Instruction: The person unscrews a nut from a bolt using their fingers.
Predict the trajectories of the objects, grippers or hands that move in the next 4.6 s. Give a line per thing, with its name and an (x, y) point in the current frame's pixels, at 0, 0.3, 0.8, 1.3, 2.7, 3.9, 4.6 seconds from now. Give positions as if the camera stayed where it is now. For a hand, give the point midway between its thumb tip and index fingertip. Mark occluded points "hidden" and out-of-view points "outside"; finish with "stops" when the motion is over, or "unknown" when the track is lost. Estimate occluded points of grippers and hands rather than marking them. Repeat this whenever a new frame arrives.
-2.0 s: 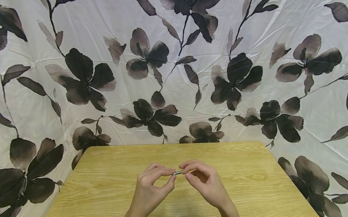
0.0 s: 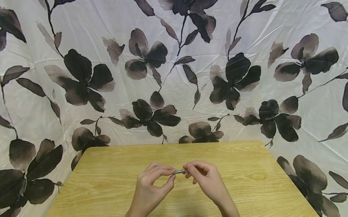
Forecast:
silver metal bolt: (178, 172) (179, 172) (178, 172) (177, 173) (179, 172) (167, 171) (169, 186)
small silver hex nut: (184, 171) (184, 171) (183, 172) (182, 172) (186, 170) (183, 170) (180, 184)
left hand: (170, 173) (171, 173) (170, 173) (170, 172) (170, 172) (161, 172) (162, 186)
right hand: (180, 166) (178, 171) (178, 171) (177, 171) (178, 169) (175, 170) (174, 182)

